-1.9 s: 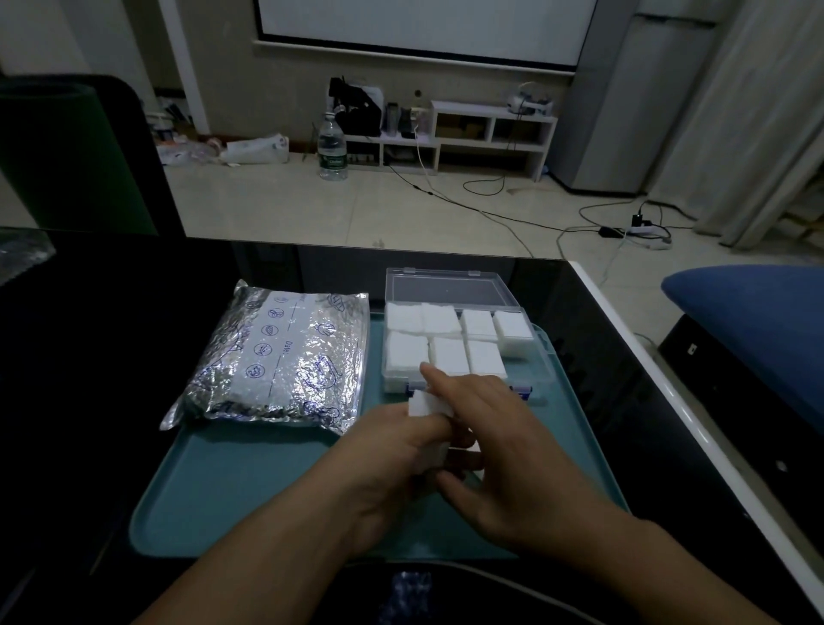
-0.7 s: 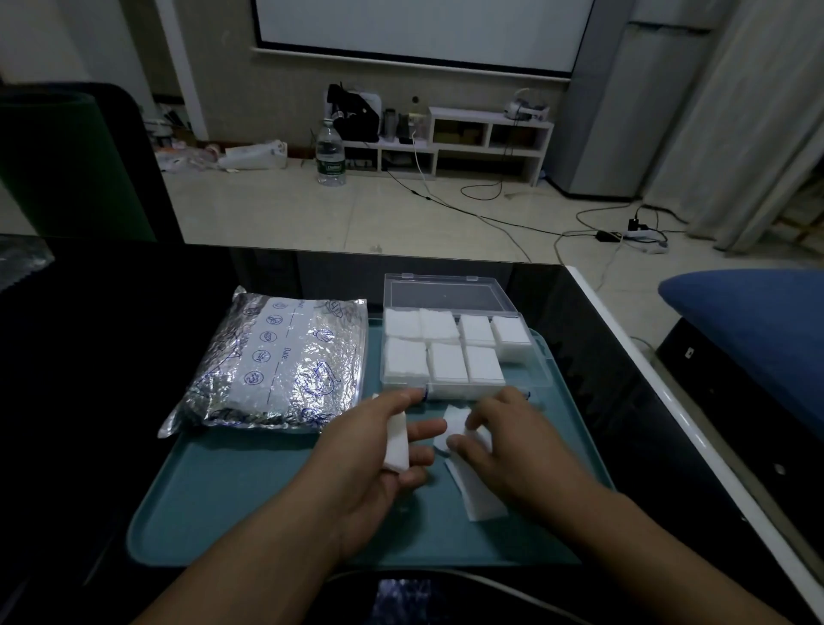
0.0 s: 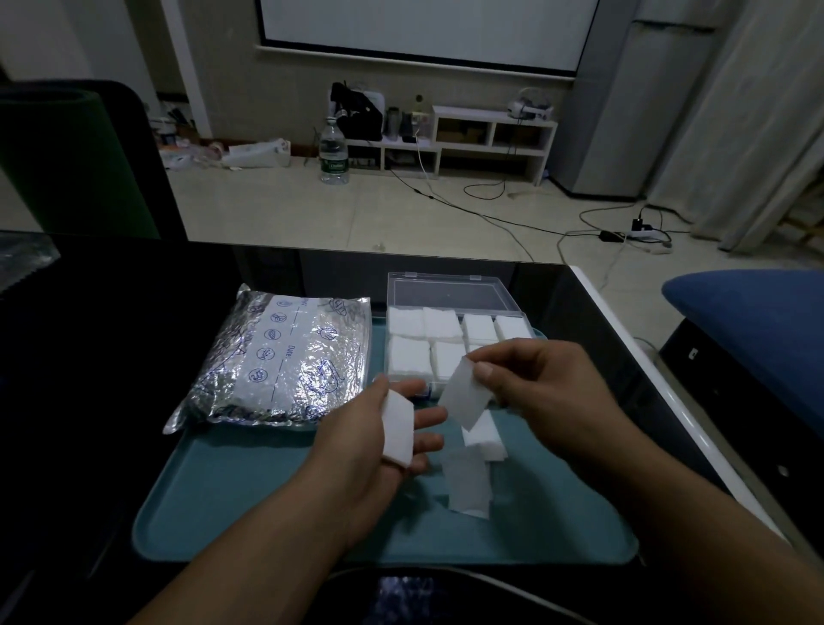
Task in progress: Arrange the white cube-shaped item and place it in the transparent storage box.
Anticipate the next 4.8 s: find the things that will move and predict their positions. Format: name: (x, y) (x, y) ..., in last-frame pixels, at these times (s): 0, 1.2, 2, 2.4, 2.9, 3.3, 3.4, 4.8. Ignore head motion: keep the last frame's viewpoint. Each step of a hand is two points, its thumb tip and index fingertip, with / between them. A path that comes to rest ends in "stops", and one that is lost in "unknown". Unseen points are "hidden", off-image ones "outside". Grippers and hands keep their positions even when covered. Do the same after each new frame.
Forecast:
stack of white cotton pads: (398, 429) (426, 433) (401, 429) (398, 426) (390, 429) (409, 439) (417, 447) (388, 425)
white cotton pad: (469, 481) (469, 481) (469, 481) (470, 476) (468, 475) (475, 426) (450, 437) hidden
white cotton pads: (484, 437) (484, 437) (484, 437) (484, 437) (484, 437) (484, 437) (481, 438) (442, 448)
left hand: (384, 372)/(430, 391) (431, 366)/(470, 398) (414, 397)/(431, 382) (382, 361)/(432, 393) (378, 369)/(426, 397) (395, 370)/(438, 403) (410, 376)/(452, 409) (368, 361)/(421, 388)
right hand: (475, 366)/(466, 360) (398, 464)/(401, 397) (415, 447)/(424, 337) (457, 493)/(459, 433) (460, 488)/(446, 450) (462, 445)/(461, 419) (434, 465)/(431, 425) (428, 470)/(439, 453)

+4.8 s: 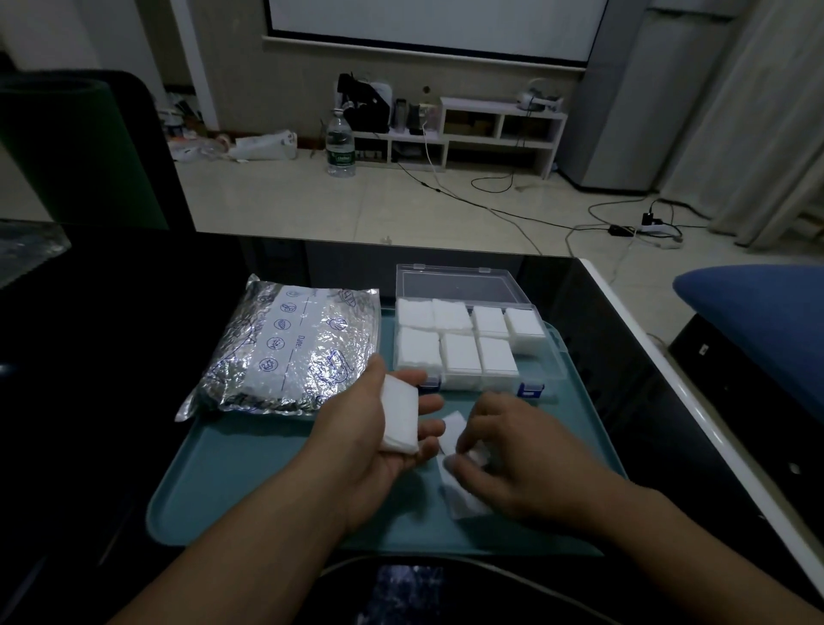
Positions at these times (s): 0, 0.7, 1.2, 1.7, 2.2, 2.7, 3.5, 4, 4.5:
stack of white cotton pads: (399, 415) (400, 415) (399, 415) (388, 405) (385, 406) (400, 413) (425, 417) (433, 412) (428, 427)
white cotton pads: (455, 438) (457, 462) (459, 461) (422, 473) (432, 484) (453, 389) hidden hidden hidden
left hand: (379, 351)/(432, 379) (381, 352)/(433, 380) (379, 353)/(428, 380) (370, 345)/(422, 370) (364, 345)/(416, 370) (377, 352)/(428, 372) (412, 360)/(453, 377) (464, 416)/(475, 391) (474, 395)/(466, 396)
right hand: (439, 460)/(449, 445) (446, 502)/(439, 413) (449, 497)/(445, 418) (413, 476)/(414, 397) (415, 498)/(414, 456) (450, 387)/(443, 356) (409, 463)/(414, 329) (413, 464)/(428, 310) (408, 473)/(412, 324)

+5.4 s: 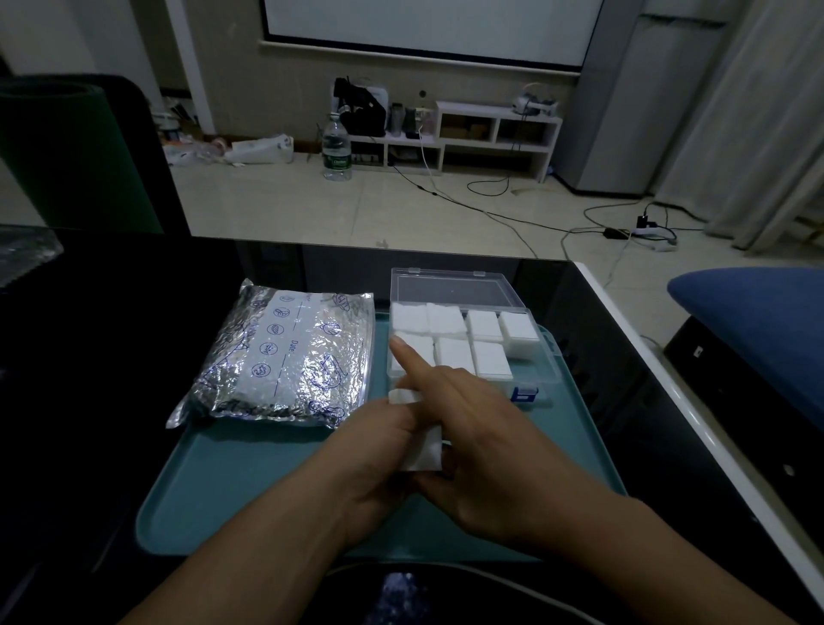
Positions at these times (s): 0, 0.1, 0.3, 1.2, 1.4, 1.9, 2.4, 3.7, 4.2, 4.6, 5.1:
stack of white cotton pads: (421, 436) (422, 436) (423, 431) (446, 402) (447, 398) (507, 338) (491, 354) stops
left hand: (464, 409)/(465, 401) (469, 421)/(468, 403) (468, 419)/(476, 418) (436, 390)/(425, 353) (438, 389)/(424, 348) (464, 362)/(463, 348) (483, 370)/(469, 370) (485, 378)/(472, 362) (481, 359)/(475, 345) (474, 378)/(465, 368) (454, 369)/(453, 346)
right hand: (396, 476)/(392, 335) (397, 479)/(391, 335) (402, 470)/(399, 329) (453, 397)/(458, 452) (454, 397)/(448, 439) (516, 337)/(517, 339) (502, 353)/(507, 361) (498, 344)/(501, 345) (508, 343)/(506, 345) (484, 385)/(473, 362) (514, 357)/(500, 327)

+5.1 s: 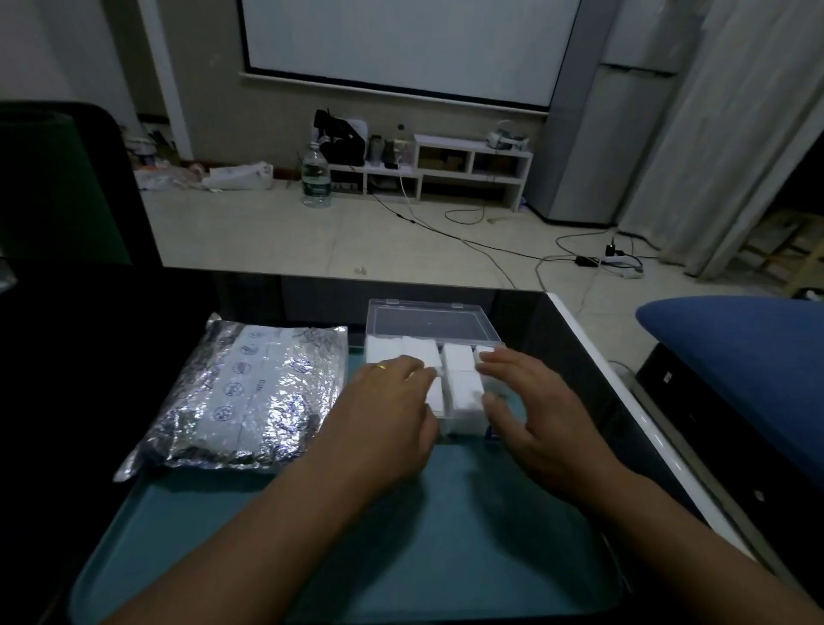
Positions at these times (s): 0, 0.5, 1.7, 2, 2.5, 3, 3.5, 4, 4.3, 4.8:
silver foil bag: (252, 396) (252, 396) (239, 412) (247, 415) (235, 408) (233, 456) (214, 418) (257, 447) stops
loose bunch of white cotton pads: hidden hidden hidden hidden hidden hidden (275, 474) (419, 553) (477, 551) (484, 536)
left hand: (426, 409)/(426, 383) (331, 443)/(310, 415) (192, 388)/(189, 406) (184, 369)/(203, 379) (165, 363)/(184, 369) (240, 372)/(241, 401) (172, 382)/(184, 369) (289, 377)/(275, 316) (427, 550)/(432, 471) (473, 579)/(442, 506)
right hand: (486, 396)/(472, 363) (345, 538)/(338, 498) (253, 435)/(259, 422) (240, 390)/(218, 418) (258, 384)/(259, 374) (250, 399)/(252, 396) (365, 448)/(366, 408) (453, 519)/(448, 440) (477, 538)/(462, 455) (456, 528)/(435, 443)

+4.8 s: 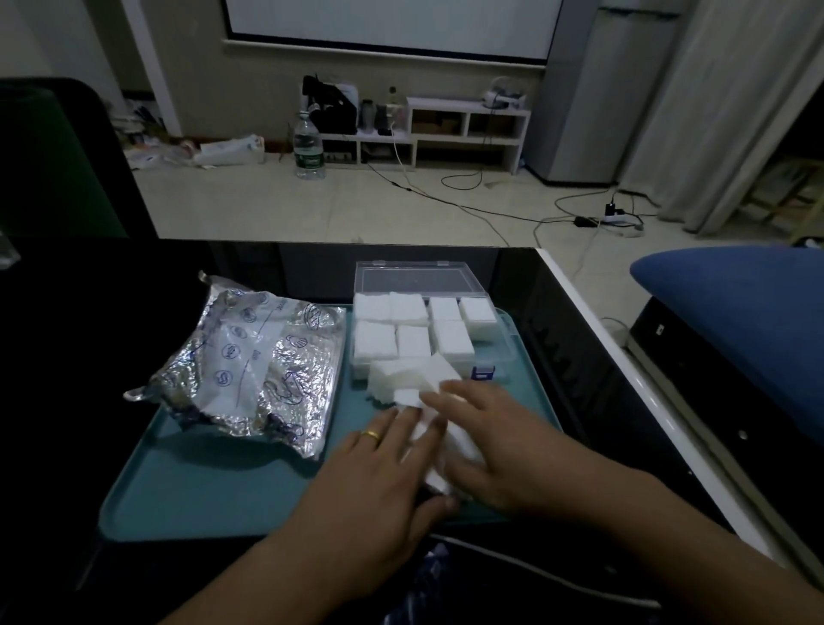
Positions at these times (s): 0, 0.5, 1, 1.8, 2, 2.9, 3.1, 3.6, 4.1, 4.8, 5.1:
loose bunch of white cotton pads: (431, 419) (419, 432) (421, 433) (451, 438) (400, 472) stops
stack of white cotton pads: hidden hidden hidden hidden hidden (414, 398) (404, 391) (421, 413) (405, 398) (392, 403) (396, 418)
left hand: (451, 491)/(426, 437) (371, 475)/(400, 412) (348, 472)/(387, 438) (405, 457)/(415, 441) (407, 456)/(420, 444) (420, 387)/(431, 394) (410, 386)/(420, 382) (409, 370)/(440, 383) (384, 386)/(407, 371) (405, 392)/(429, 379) (417, 370)/(459, 370)
right hand: (435, 450)/(417, 380) (478, 449)/(458, 382) (474, 435)/(462, 383) (484, 450)/(474, 399) (479, 437)/(490, 419) (428, 379)/(431, 381) (433, 365)/(433, 368) (418, 376)/(407, 349) (434, 390)/(427, 372) (390, 458)/(399, 326) (377, 466)/(383, 318)

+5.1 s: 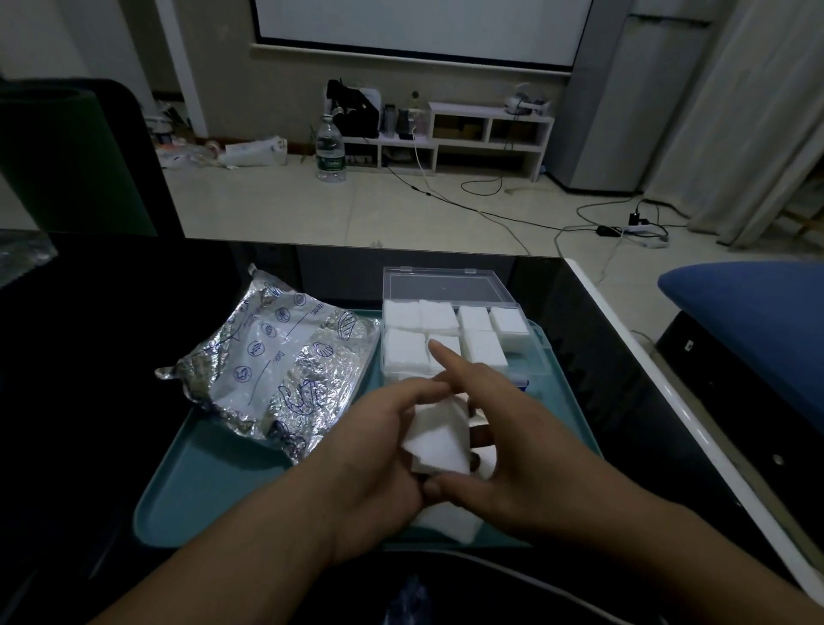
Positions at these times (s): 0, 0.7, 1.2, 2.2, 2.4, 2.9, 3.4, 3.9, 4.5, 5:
stack of white cotton pads: (439, 436) (405, 416) (391, 413) (421, 441) (422, 443) (394, 408) (387, 410) (423, 424) (424, 422) (403, 417)
white cotton pad: (474, 393) (474, 393) (484, 373) hidden hidden hidden hidden hidden hidden hidden
white cotton pad: hidden (490, 450) (490, 450) (490, 450) (490, 450) (490, 450) (494, 447) (442, 412) hidden hidden
left hand: (462, 386)/(503, 387) (430, 363)/(436, 363) (390, 344)/(421, 363) (476, 420)/(473, 406) (473, 417)/(486, 403) (413, 373)/(422, 357) (391, 350)/(417, 371) (405, 346)/(472, 376) (420, 347)/(467, 375) (385, 347)/(435, 378)
right hand: (418, 485)/(427, 331) (502, 402)/(497, 373) (490, 359)/(482, 350) (405, 498)/(401, 342) (403, 486)/(395, 345) (473, 405)/(466, 349) (491, 429)/(473, 400) (465, 387)/(448, 380) (408, 473)/(413, 330) (469, 455)/(460, 405)

